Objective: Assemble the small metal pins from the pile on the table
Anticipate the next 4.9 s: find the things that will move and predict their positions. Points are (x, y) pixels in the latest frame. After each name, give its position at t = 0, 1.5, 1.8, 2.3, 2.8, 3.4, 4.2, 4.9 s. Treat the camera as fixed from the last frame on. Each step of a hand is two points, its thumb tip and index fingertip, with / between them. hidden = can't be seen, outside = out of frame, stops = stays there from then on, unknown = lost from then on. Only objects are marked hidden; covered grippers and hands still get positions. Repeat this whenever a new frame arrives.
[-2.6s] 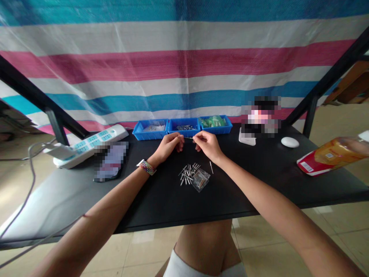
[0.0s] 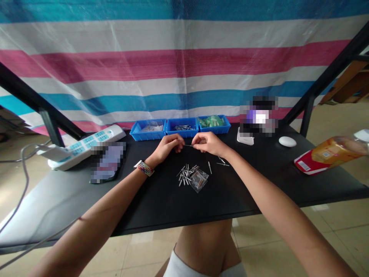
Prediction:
small metal pin: (189, 145) (187, 140) (189, 136) hidden hidden hidden hidden hidden
small metal pin: hidden hidden hidden hidden hidden (191, 165) (189, 144) (188, 139)
right hand: (193, 148)/(193, 146) (190, 140)/(193, 141) (191, 135)/(194, 135) (191, 156)/(190, 156) (193, 166)/(189, 168) (195, 164)/(192, 165) (192, 142)/(192, 141) (191, 140)/(193, 139)

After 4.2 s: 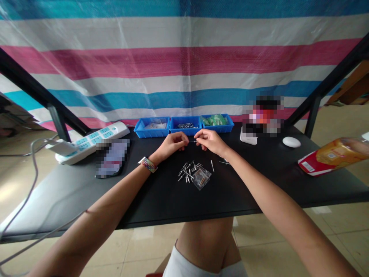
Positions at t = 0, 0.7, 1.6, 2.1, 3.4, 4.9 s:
small metal pin: (212, 166) (212, 166) (212, 166) (212, 166) (192, 139) (191, 137)
left hand: (190, 142)/(187, 143) (187, 137)/(185, 141) (184, 135)/(184, 142) (185, 138)/(185, 144) (188, 140)/(186, 141) (190, 139)/(187, 139)
right hand: (196, 140)/(195, 139) (194, 138)/(197, 137) (198, 127)/(196, 126) (207, 161)/(216, 162) (196, 139)/(199, 139) (194, 135)/(196, 139)

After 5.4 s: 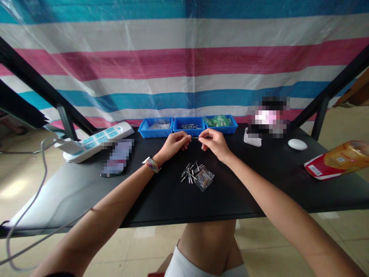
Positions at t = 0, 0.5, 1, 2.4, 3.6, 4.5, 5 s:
right hand: (196, 138)/(201, 138) (202, 126)/(200, 125) (221, 151)/(224, 150) (201, 141)/(201, 139) (201, 140)/(202, 142) (200, 135)/(203, 135) (196, 154)/(199, 154)

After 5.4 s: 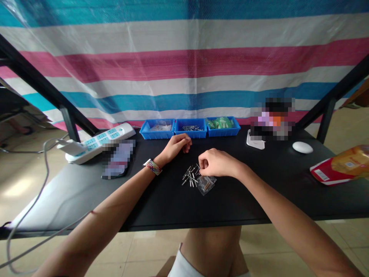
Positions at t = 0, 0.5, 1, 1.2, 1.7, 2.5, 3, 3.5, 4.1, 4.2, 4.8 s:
small metal pin: hidden (196, 151) (198, 145) (197, 144) (198, 142) (198, 138) hidden hidden hidden hidden hidden
small metal pin: hidden hidden hidden hidden hidden hidden hidden (199, 166) (198, 146) (198, 145) (196, 143)
left hand: (192, 139)/(190, 145) (193, 143)/(193, 147) (195, 146)/(192, 147) (194, 144)/(192, 148) (195, 143)/(192, 145) (193, 138)/(192, 147) (192, 140)/(192, 148) (193, 140)/(191, 148) (195, 144)/(193, 147) (196, 146)/(193, 148) (194, 140)/(191, 149)
right hand: (203, 173)/(205, 172) (200, 154)/(201, 153) (200, 147)/(201, 146) (200, 146)/(201, 144) (200, 141)/(202, 145) (201, 137)/(203, 138) (206, 150)/(203, 149) (205, 165)/(202, 166) (201, 147)/(204, 145) (200, 145)/(203, 144) (196, 144)/(201, 144)

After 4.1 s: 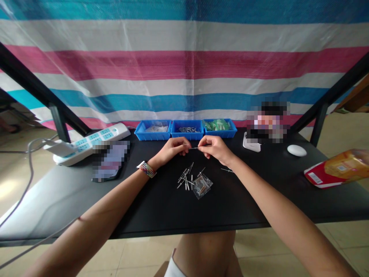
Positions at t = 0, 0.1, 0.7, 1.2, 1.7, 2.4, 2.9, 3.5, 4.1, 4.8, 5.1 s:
small metal pin: (194, 148) (194, 147) (192, 145) (192, 145) (192, 141) hidden hidden hidden hidden hidden hidden
small metal pin: hidden hidden hidden hidden hidden hidden (192, 165) (194, 151) (193, 145) stops
left hand: (191, 146)/(190, 149) (192, 148)/(190, 150) (191, 142)/(187, 151) (190, 143)/(187, 150) (189, 138)/(187, 152) (188, 139)/(187, 151) (188, 139)/(187, 152) (189, 143)/(189, 151) (191, 144)/(188, 151) (191, 143)/(187, 147) (191, 141)/(187, 149)
right hand: (197, 149)/(200, 147) (197, 148)/(199, 146) (193, 146)/(198, 146) (195, 143)/(198, 145) (197, 140)/(201, 141) (197, 165)/(192, 164) (200, 163)/(197, 163) (200, 154)/(200, 154) (197, 147)/(200, 144) (196, 142)/(199, 146) (196, 145)/(200, 144)

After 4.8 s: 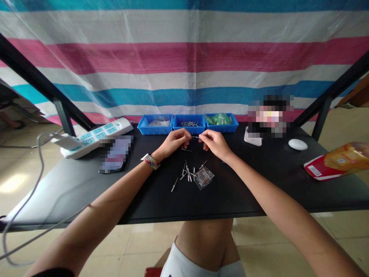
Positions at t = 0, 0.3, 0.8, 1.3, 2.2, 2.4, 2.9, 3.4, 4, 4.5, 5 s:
small metal pin: (175, 185) (175, 185) (175, 185) (169, 186) (194, 137) (195, 137) (195, 137) (194, 138) hidden hidden hidden
small metal pin: (186, 150) (186, 150) (186, 150) (186, 150) (186, 150) (186, 150) (186, 150) (186, 150) (186, 150) (186, 151) (193, 139)
left hand: (192, 137)/(189, 141) (193, 135)/(189, 143) (188, 131)/(188, 141) (188, 131)/(187, 141) (192, 137)/(189, 143) (192, 134)/(189, 144) (192, 137)/(189, 141) (191, 134)/(188, 142) (187, 130)/(185, 139) (184, 129)/(184, 137) (188, 133)/(189, 140)
right hand: (198, 136)/(200, 140) (198, 139)/(201, 138) (198, 131)/(197, 129) (173, 183)/(172, 186) (196, 140)/(198, 138) (198, 138)/(200, 138) (197, 136)/(199, 139) (197, 139)/(200, 139) (194, 144)/(191, 145) (192, 151)/(184, 152) (196, 139)/(194, 138)

